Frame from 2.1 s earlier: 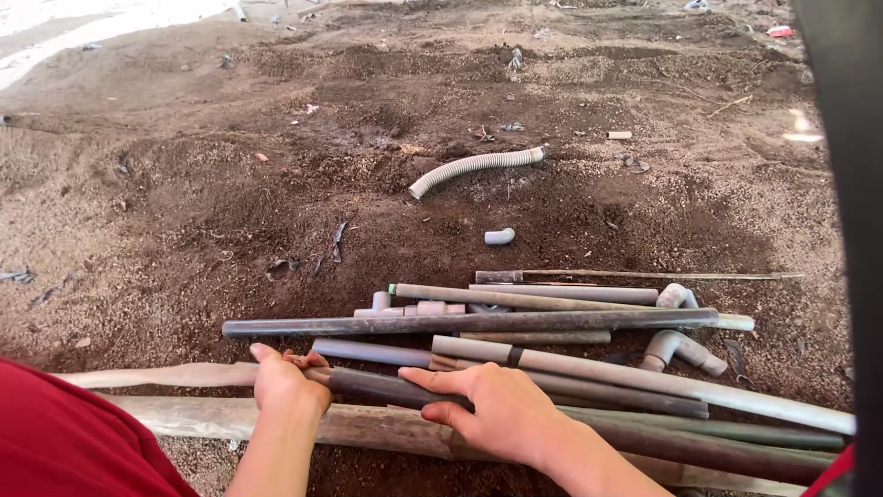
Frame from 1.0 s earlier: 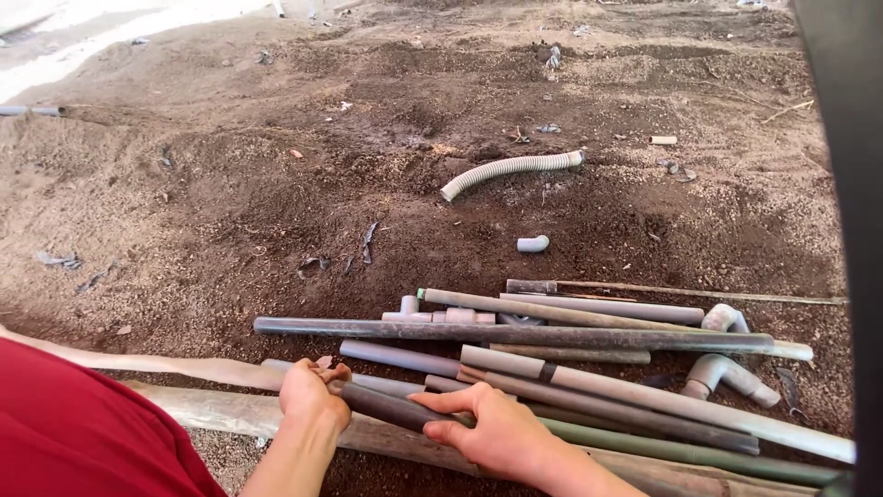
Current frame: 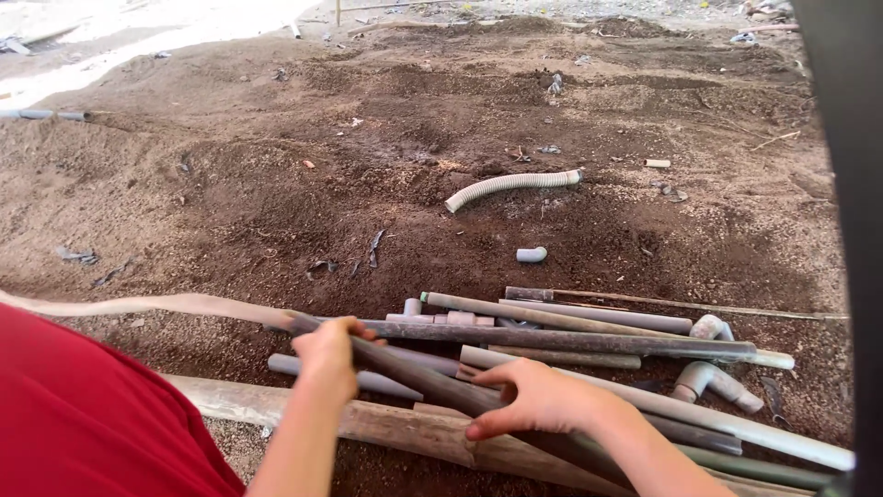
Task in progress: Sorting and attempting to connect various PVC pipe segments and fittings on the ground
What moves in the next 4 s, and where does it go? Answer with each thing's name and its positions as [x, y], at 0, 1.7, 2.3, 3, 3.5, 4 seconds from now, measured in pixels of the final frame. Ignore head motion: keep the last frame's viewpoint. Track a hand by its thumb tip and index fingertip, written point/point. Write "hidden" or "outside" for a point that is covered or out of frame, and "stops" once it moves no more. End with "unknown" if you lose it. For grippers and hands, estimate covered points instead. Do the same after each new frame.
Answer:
long dark gray PVC pipe: [469, 399] [329, 366] [336, 370] [328, 378] [331, 370] [322, 353]
pale wooden stick: [152, 304] [108, 318] [87, 326] [87, 325] [88, 308] [78, 289]
left hand: [360, 331]/[338, 331] [360, 340]/[367, 354] [348, 338]/[355, 339] [351, 360]/[350, 359] [381, 352]/[395, 361] [375, 331]/[382, 329]
right hand: [471, 437]/[475, 382] [487, 410]/[489, 403] [484, 428]/[505, 415] [465, 424]/[471, 428] [452, 425]/[453, 393] [455, 400]/[466, 437]

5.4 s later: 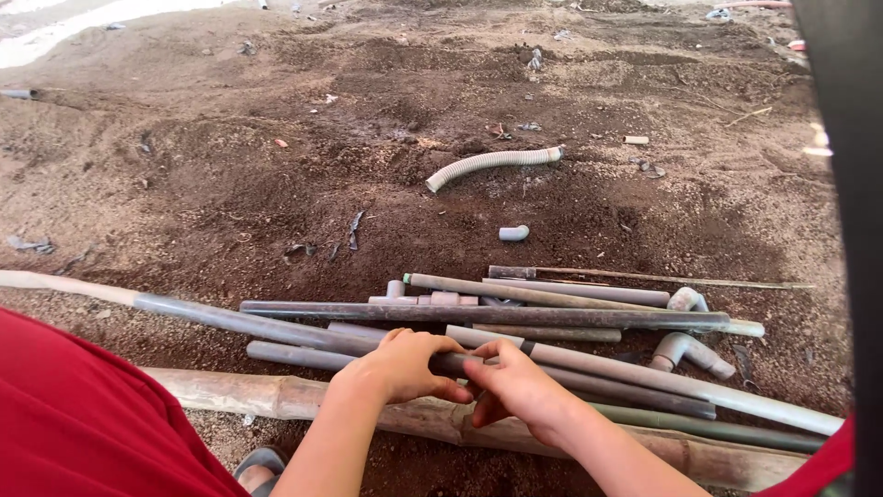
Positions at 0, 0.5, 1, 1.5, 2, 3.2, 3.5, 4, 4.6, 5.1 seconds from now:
long dark gray PVC pipe: [306, 335] [322, 326] [321, 329] [324, 331] [330, 324] [341, 312] [341, 315] [352, 311] [347, 320] [356, 313]
short gray PVC pipe: [593, 387] [593, 387] [593, 387] [601, 364] [630, 313] [716, 319] [748, 314] [753, 309] [862, 246] [782, 354]
small brown pipe sleeve: hidden hidden hidden hidden hidden [868, 354] outside outside outside [550, 312]
pale wooden stick: [69, 284] [154, 288] [168, 291] [151, 288] [159, 289] [172, 296] [170, 299] hidden hidden hidden
left hand: [461, 395]/[454, 365] [490, 372]/[476, 350] [498, 379]/[482, 366] [492, 386]/[481, 371] [500, 361]/[477, 347] [541, 333]/[524, 309] [537, 335]/[529, 315] [542, 325]/[535, 307] [543, 342]/[529, 325] [549, 331]/[530, 306]
right hand: [469, 364]/[473, 362] [543, 388]/[534, 394] [664, 382]/[707, 388] [706, 386]/[699, 391] [687, 327]/[684, 328] [552, 320]/[548, 315] [548, 321]/[549, 311] [559, 301]/[531, 296] [741, 267]/[738, 252] [660, 359]/[652, 373]

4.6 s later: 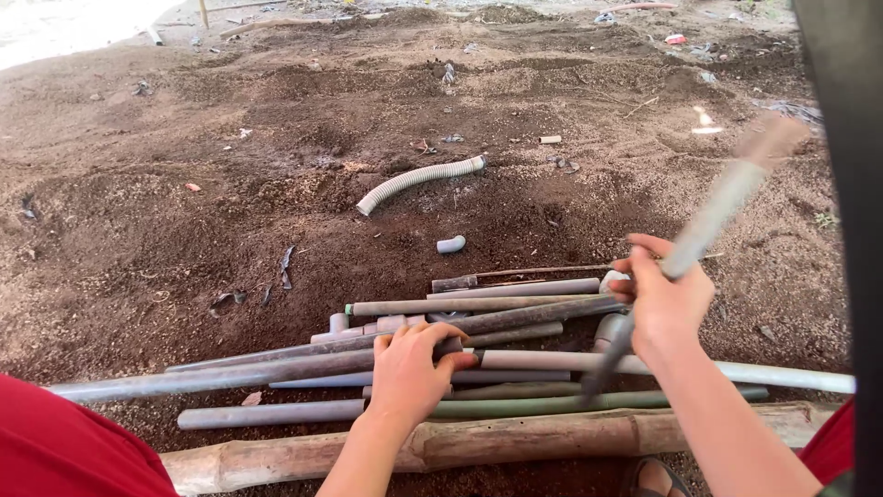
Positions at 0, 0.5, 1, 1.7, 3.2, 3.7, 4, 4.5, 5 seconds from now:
long dark gray PVC pipe: [262, 371] [272, 362] [276, 364] [274, 375] [273, 360] [265, 357] [268, 350] [267, 363] [264, 364]
short gray PVC pipe: [669, 269] [638, 361] [637, 353] [642, 345] [662, 299] [674, 288] [648, 308] [648, 327] [648, 355]
small brown pipe sleeve: [775, 139] [480, 323] [481, 341] [481, 352] [475, 326] [470, 321] [473, 310] [480, 329] [472, 330]
left hand: [472, 358]/[459, 342] [477, 345]/[457, 322] [475, 347]/[466, 338] [475, 370]/[465, 345] [470, 338]/[468, 324] [472, 338]/[463, 314] [466, 321]/[465, 308] [479, 338]/[471, 317] [478, 344]/[457, 317]
right hand: [637, 258]/[633, 245] [585, 353]/[580, 368] [576, 365]/[564, 356] [572, 361]/[570, 358] [543, 329]/[550, 307] [537, 323]/[550, 298] [535, 321]/[545, 302] [520, 336]/[492, 317] [520, 348]/[483, 327]

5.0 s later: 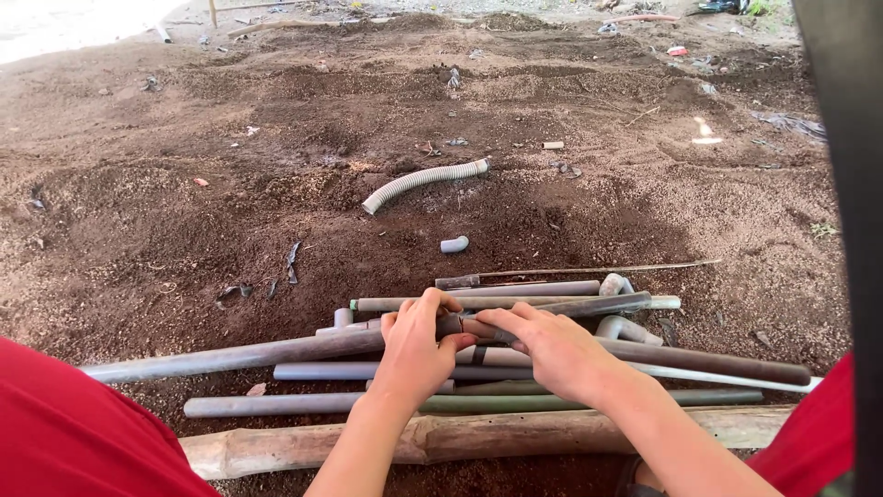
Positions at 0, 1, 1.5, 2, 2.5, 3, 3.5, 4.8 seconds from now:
long dark gray PVC pipe: [269, 353] [272, 356] [274, 354] [272, 350] [275, 351] [267, 346] [284, 349] [300, 369]
short gray PVC pipe: [642, 353] [638, 351] [627, 306] [629, 319] [626, 315] [617, 301] [612, 308] [619, 324]
left hand: [477, 340]/[458, 313] [459, 365]/[456, 320] [465, 349]/[457, 324] [464, 347]/[459, 319] [465, 350]/[462, 323] [465, 333]/[456, 310] [461, 336]/[452, 313] [484, 355]/[454, 337]
right hand: [518, 344]/[482, 323] [498, 351]/[477, 298] [486, 338]/[493, 325] [484, 332]/[486, 328] [477, 336]/[486, 332] [500, 291]/[501, 286] [500, 311]/[481, 315] [496, 322]/[490, 333]

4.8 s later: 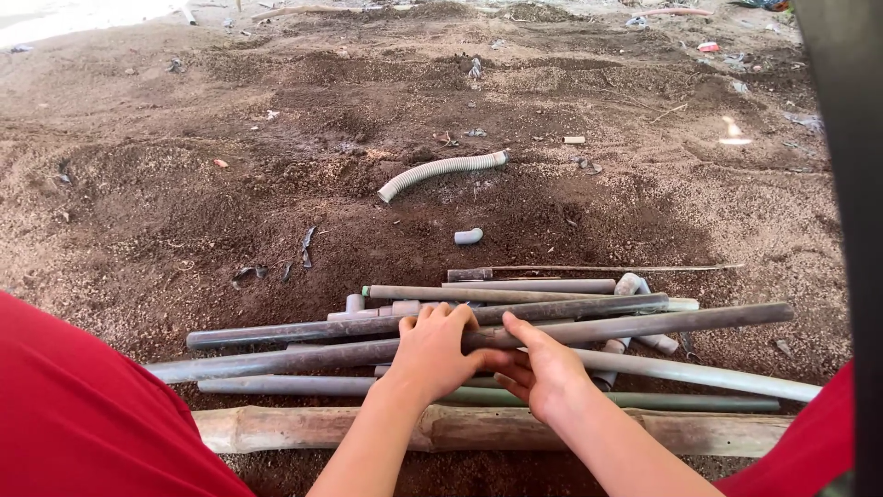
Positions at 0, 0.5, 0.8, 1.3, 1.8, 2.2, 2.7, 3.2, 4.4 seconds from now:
long dark gray PVC pipe: [317, 358] [321, 357] [323, 362] [330, 358] [302, 345] [306, 339] [269, 376] [295, 370] [299, 359]
short gray PVC pipe: [639, 326] [641, 307] [637, 324] [651, 328] [646, 313] [644, 312] [624, 313] [634, 298] [633, 295]
left hand: [500, 352]/[470, 333] [489, 332]/[466, 325] [493, 328]/[463, 355] [496, 317]/[457, 362] [433, 297]/[416, 303] [219, 341]/[264, 335] [173, 409]/[212, 371] [199, 404]/[238, 366] [255, 349]/[234, 379]
right hand: [513, 320]/[506, 330] [507, 311]/[497, 327] [510, 322]/[498, 334] [512, 332]/[500, 343] [517, 315]/[507, 336] [530, 301]/[525, 329] [508, 317]/[505, 339] [525, 303]/[535, 326] [538, 290]/[560, 317]

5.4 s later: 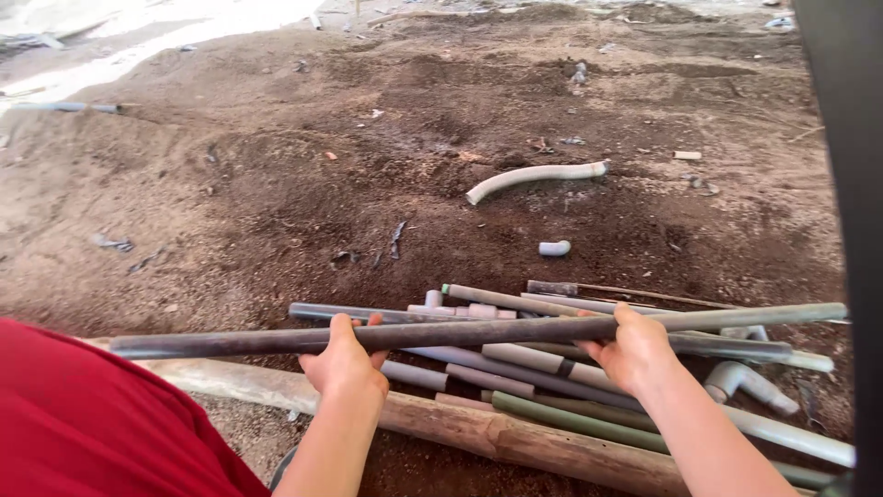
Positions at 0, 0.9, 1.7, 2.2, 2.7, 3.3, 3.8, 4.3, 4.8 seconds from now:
long dark gray PVC pipe: [370, 337] [428, 346] [394, 366] [409, 367] stops
short gray PVC pipe: [731, 318] [800, 333] [771, 298] [685, 271] [861, 371] stops
small brown pipe sleeve: hidden hidden [617, 324] [578, 361] [575, 327] [557, 340] [556, 359] [561, 377] [557, 384]
pale wooden stick: [94, 344] [186, 352] [175, 360] hidden hidden hidden hidden hidden hidden
left hand: [348, 321]/[316, 338] [432, 330]/[437, 336] [411, 343]/[406, 353] [587, 359]/[575, 386] [586, 336]/[596, 348] [564, 357]/[544, 358] [541, 383]/[555, 373] [539, 389]/[556, 390] [534, 391]/[550, 390]
right hand: [629, 305]/[620, 314] [673, 316]/[660, 321] [662, 294]/[641, 305] [590, 331]/[579, 336] [638, 308]/[626, 329] [566, 341]/[571, 353] [567, 337]/[566, 372] [577, 360]/[569, 384] [583, 377]/[572, 386]

